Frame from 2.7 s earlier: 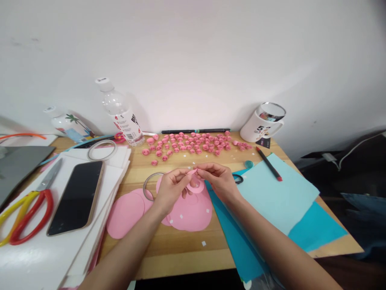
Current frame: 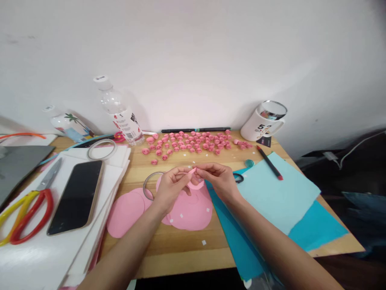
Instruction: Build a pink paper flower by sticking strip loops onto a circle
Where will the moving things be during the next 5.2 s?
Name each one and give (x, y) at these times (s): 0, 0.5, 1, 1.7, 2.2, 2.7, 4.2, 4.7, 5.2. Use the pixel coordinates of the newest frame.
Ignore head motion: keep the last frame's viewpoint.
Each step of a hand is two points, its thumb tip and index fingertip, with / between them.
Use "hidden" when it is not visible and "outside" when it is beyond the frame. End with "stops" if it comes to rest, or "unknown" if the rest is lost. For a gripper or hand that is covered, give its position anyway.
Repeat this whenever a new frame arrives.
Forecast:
right hand: (199, 172)/(198, 168) (197, 176)/(201, 173) (197, 175)/(199, 169) (198, 177)/(200, 171) (197, 176)/(199, 171) (197, 176)/(200, 170) (195, 178)/(196, 179) (190, 182)/(195, 178) (194, 179)/(195, 180)

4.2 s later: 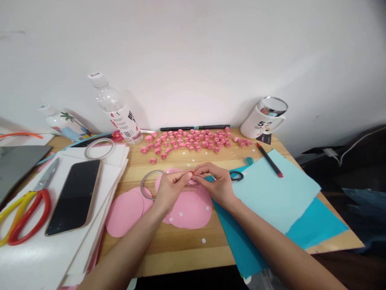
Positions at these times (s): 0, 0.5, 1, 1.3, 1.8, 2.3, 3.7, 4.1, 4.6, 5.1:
left hand: (195, 174)/(198, 176) (189, 171)/(191, 170) (188, 169)/(191, 168) (194, 172)/(194, 172) (197, 175)/(198, 176) (195, 175)/(197, 172) (193, 178)/(196, 176) (194, 179)/(196, 173) (194, 178)/(195, 175) (197, 178)/(193, 167)
right hand: (194, 177)/(195, 177) (190, 180)/(194, 177) (193, 177)/(195, 179) (196, 174)/(198, 176) (198, 175)/(195, 175) (198, 175)/(195, 176) (199, 176)/(195, 174) (197, 176)/(197, 174) (196, 177)/(198, 177) (200, 174)/(203, 172)

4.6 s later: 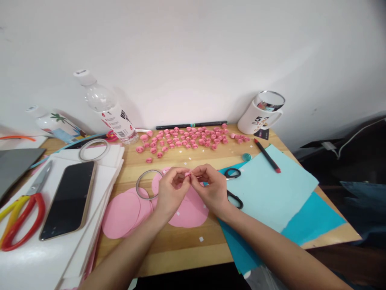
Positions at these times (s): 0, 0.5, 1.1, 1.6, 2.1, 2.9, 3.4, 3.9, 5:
pink paper spiral flower: (188, 174) (191, 173) (190, 172) (174, 165) (151, 154) (158, 160) (151, 160) (152, 160) (156, 162)
thin roll of tape: (149, 184) (149, 184) (149, 184) (149, 184) (157, 178) (170, 169) (157, 175) (159, 177) (164, 181)
black-handled scissors: (229, 184) (229, 184) (229, 184) (229, 184) (229, 184) (229, 184) (229, 184) (222, 190) (186, 205)
left hand: (190, 177)/(190, 174) (193, 177)/(189, 166) (190, 176)/(192, 167) (173, 166)/(176, 158) (150, 160)/(155, 148) (157, 165)/(161, 155) (150, 165)/(150, 152) (151, 165)/(153, 154) (156, 169)/(159, 157)
right hand: (192, 176)/(193, 176) (195, 173)/(198, 171) (194, 175)/(196, 176) (190, 175)/(189, 172) (164, 190)/(159, 190) (172, 179)/(181, 157) (219, 175)/(212, 157) (233, 190)/(222, 178) (183, 202)/(187, 187)

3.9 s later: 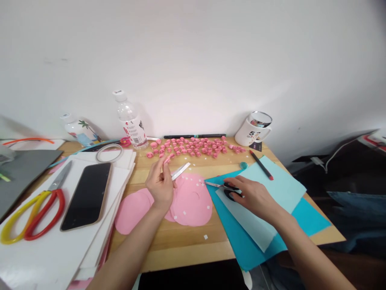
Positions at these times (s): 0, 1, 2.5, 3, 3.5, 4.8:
pink paper spiral flower: (167, 161) (171, 162) (189, 170) (189, 170) (193, 173) (193, 176)
thin roll of tape: (169, 177) (174, 181) (185, 187) stops
black-handled scissors: (225, 188) (204, 185) (226, 190) (230, 176) stops
left hand: (166, 164)/(168, 156) (171, 168)/(173, 158) (190, 171)/(192, 165) (190, 172)/(192, 168) (192, 174)/(196, 171) (192, 176)/(197, 175)
right hand: (234, 192)/(224, 181) (193, 196)/(195, 186) (218, 180)/(218, 182) (219, 179)/(221, 183) (197, 173)/(199, 177) (197, 176)/(199, 176)

